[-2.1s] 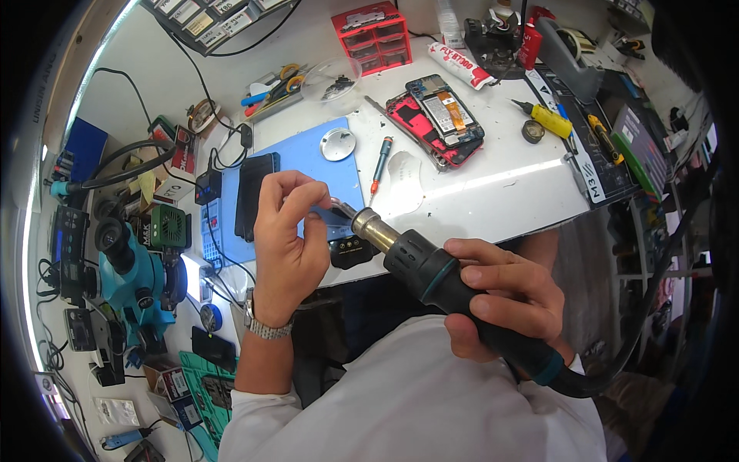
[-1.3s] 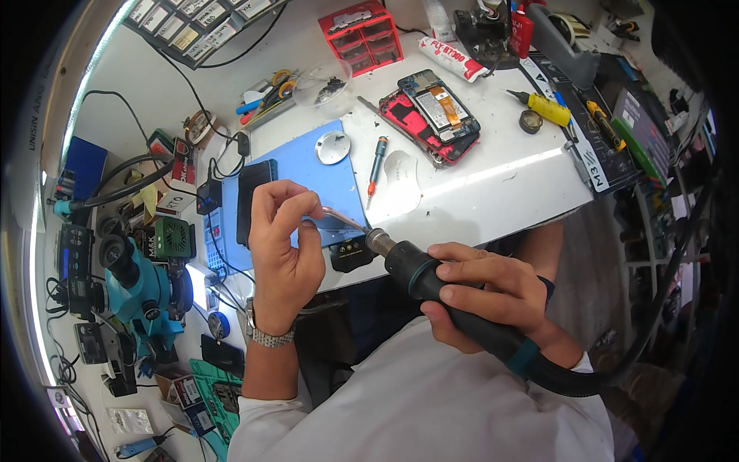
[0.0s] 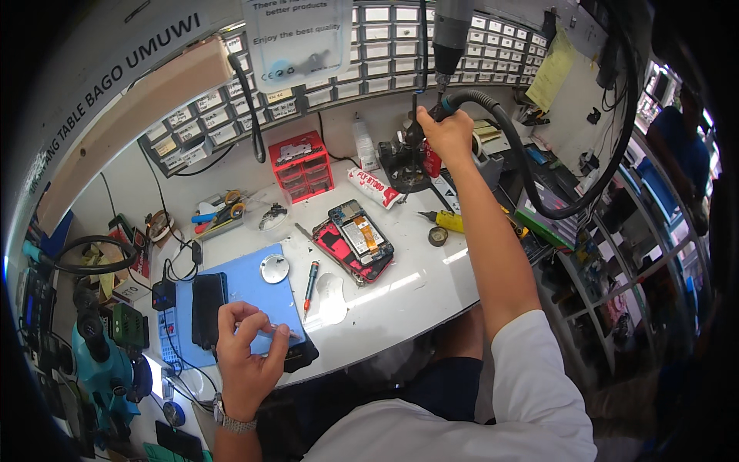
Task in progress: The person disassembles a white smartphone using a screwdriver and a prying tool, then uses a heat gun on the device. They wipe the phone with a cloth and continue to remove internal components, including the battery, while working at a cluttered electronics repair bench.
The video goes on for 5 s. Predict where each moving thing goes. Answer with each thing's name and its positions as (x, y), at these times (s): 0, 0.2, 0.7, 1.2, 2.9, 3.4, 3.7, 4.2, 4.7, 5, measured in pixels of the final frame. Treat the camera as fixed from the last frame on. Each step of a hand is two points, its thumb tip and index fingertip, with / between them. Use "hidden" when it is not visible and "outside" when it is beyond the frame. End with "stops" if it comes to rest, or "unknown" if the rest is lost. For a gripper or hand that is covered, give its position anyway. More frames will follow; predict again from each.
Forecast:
black hot air gun: (436, 115) (423, 123) (411, 136) stops
black Mobius card with gold emblem: (301, 355) (301, 355) (301, 355) (291, 364) (319, 283) (317, 294) (314, 321) (318, 340) stops
left hand: (282, 329)/(268, 325) (288, 328)/(274, 318) (268, 333)/(270, 311) (265, 322)/(247, 311) (271, 328)/(256, 317) (278, 334)/(260, 317) (277, 334)/(260, 318) (278, 332)/(265, 318) stops
right hand: (416, 111)/(427, 119) (403, 126)/(425, 127) (328, 376)/(320, 347) (309, 379)/(304, 366) (371, 272)/(370, 244) (297, 325)/(299, 310) (284, 337)/(282, 323) stops

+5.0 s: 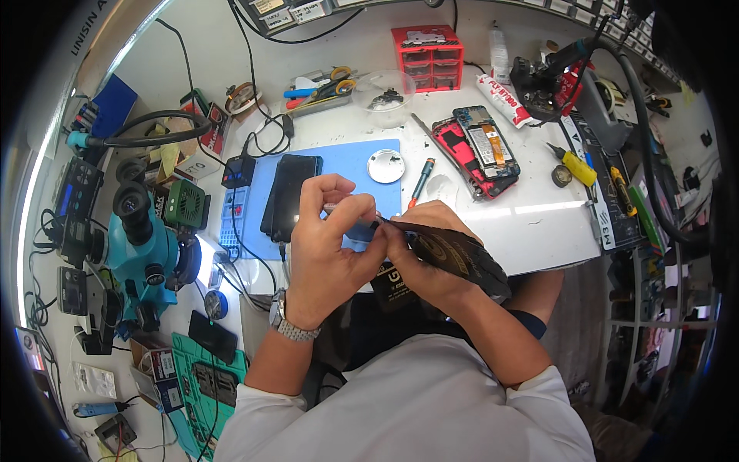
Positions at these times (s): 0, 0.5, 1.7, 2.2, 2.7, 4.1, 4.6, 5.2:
white smartphone: (360, 228) (363, 228) (370, 226) (370, 226) (371, 226) (375, 223) (411, 224) (430, 223)
black Mobius card with gold emblem: (448, 253) (442, 244) (442, 233) (432, 236) (422, 240) (482, 239) (479, 249) (490, 235)
left hand: (377, 231)/(371, 206) (375, 233)/(371, 204) (360, 234)/(379, 204) (358, 236)/(378, 204) (359, 238)/(375, 206) (397, 237)/(400, 215) (429, 234)/(403, 186) (439, 237)/(431, 185)
right hand: (386, 232)/(392, 219) (389, 235)/(392, 219) (392, 234)/(397, 215) (394, 239)/(397, 225) (393, 247)/(397, 239) (414, 227)/(410, 224) (438, 241)/(437, 222) (454, 229)/(456, 219)

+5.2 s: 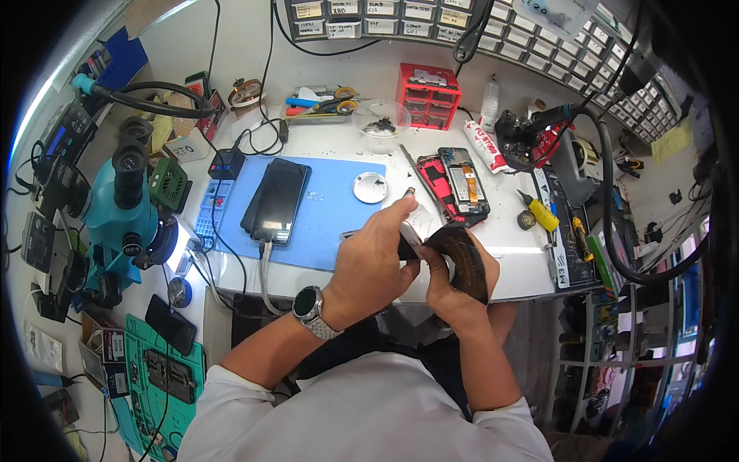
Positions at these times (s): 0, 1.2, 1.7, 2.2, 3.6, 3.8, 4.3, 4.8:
white smartphone: (408, 243) (392, 245) (390, 245) (397, 247) (399, 257) (401, 252) (397, 254) (388, 253)
black Mobius card with gold emblem: (460, 260) (446, 245) (435, 251) (448, 238) (437, 265) (420, 280) (384, 291) (365, 288)
left hand: (412, 257)/(415, 209) (422, 267)/(435, 231) (424, 267)/(436, 232) (420, 267)/(435, 231) (393, 274)/(393, 239) (390, 273)/(393, 245) (396, 271)/(395, 249) (393, 266)/(393, 245)
right hand: (427, 251)/(432, 242) (432, 272)/(440, 247) (417, 259)/(437, 239) (427, 245)/(441, 232) (433, 260)/(444, 248) (431, 263)/(441, 251) (406, 267)/(416, 251) (391, 263)/(397, 247)

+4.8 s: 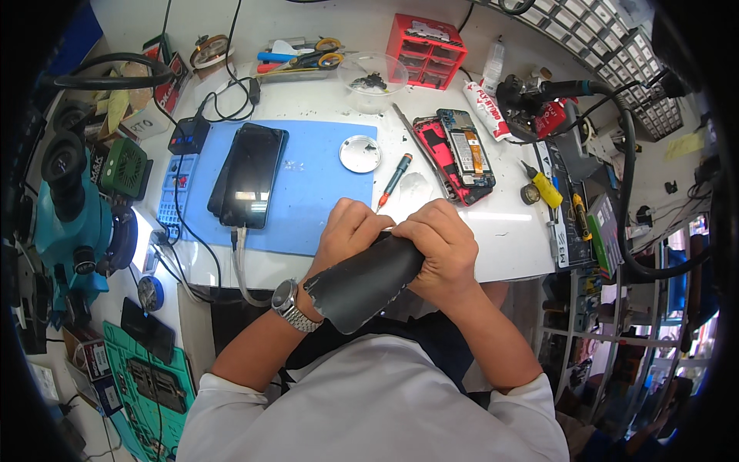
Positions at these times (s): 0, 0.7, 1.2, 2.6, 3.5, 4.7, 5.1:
white smartphone: (386, 233) hidden hidden (341, 189) (331, 208) (342, 231) (341, 230)
black Mobius card with gold emblem: (364, 283) (350, 273) (334, 272) (440, 208) (455, 215) stops
left hand: (389, 247)/(391, 223) (390, 242)/(342, 178) (378, 240)/(369, 190) (349, 224)/(317, 182) (342, 247)/(325, 182) (364, 262)/(323, 193) (365, 266)/(325, 193)
right hand: (390, 247)/(400, 230) (360, 243)/(366, 226) (363, 233)/(363, 222) (473, 222)/(495, 202) (342, 252)/(315, 170) (345, 287)/(318, 194) (347, 284)/(323, 196)

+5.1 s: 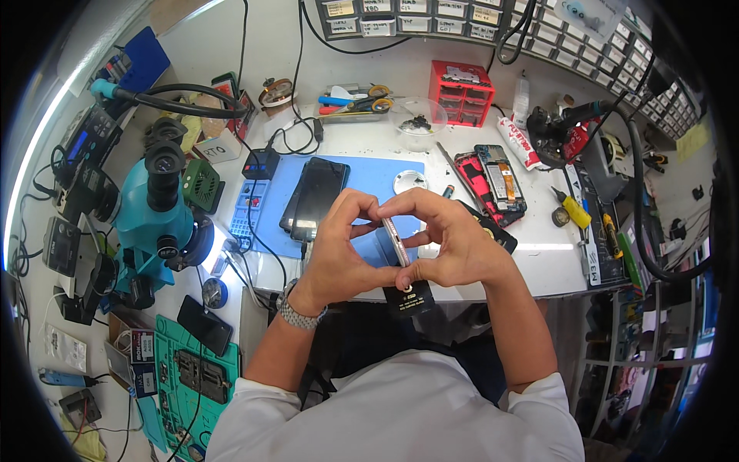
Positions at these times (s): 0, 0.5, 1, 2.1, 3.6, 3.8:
left hand: (412, 273)/(382, 214) (411, 271)/(377, 217) (397, 262)/(391, 229) (367, 218)/(352, 200) (359, 229)/(350, 216) (383, 234)/(371, 220)
right hand: (397, 286)/(380, 215) (395, 282)/(372, 215) (392, 269)/(374, 212) (362, 232)/(365, 225) (375, 261)/(380, 260) (391, 265)/(396, 262)

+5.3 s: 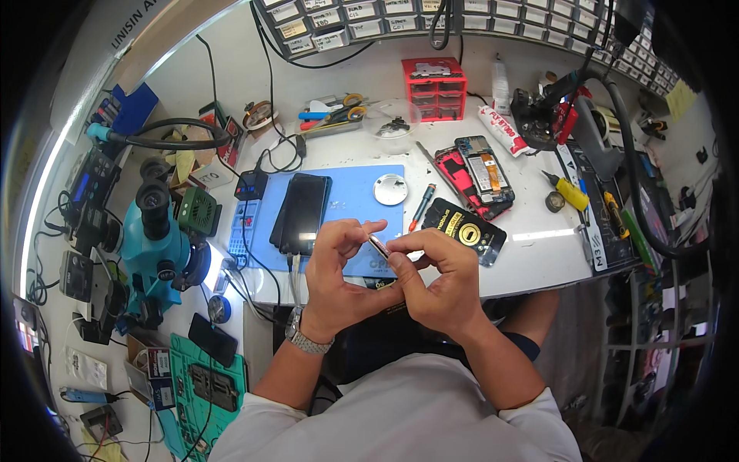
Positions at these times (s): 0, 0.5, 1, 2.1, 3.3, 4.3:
white smartphone: (380, 249) (376, 243) (388, 245) (368, 238) (364, 232) (377, 236)
left hand: (408, 278)/(363, 228) (393, 268)/(368, 219) (401, 274)/(352, 216) (394, 265)/(346, 208) (388, 248)/(352, 207) (385, 262)/(364, 218)
right hand: (396, 257)/(390, 245) (393, 251)/(379, 233) (411, 249)/(399, 233) (393, 242)/(390, 231) (389, 239)/(379, 212) (408, 250)/(407, 231)

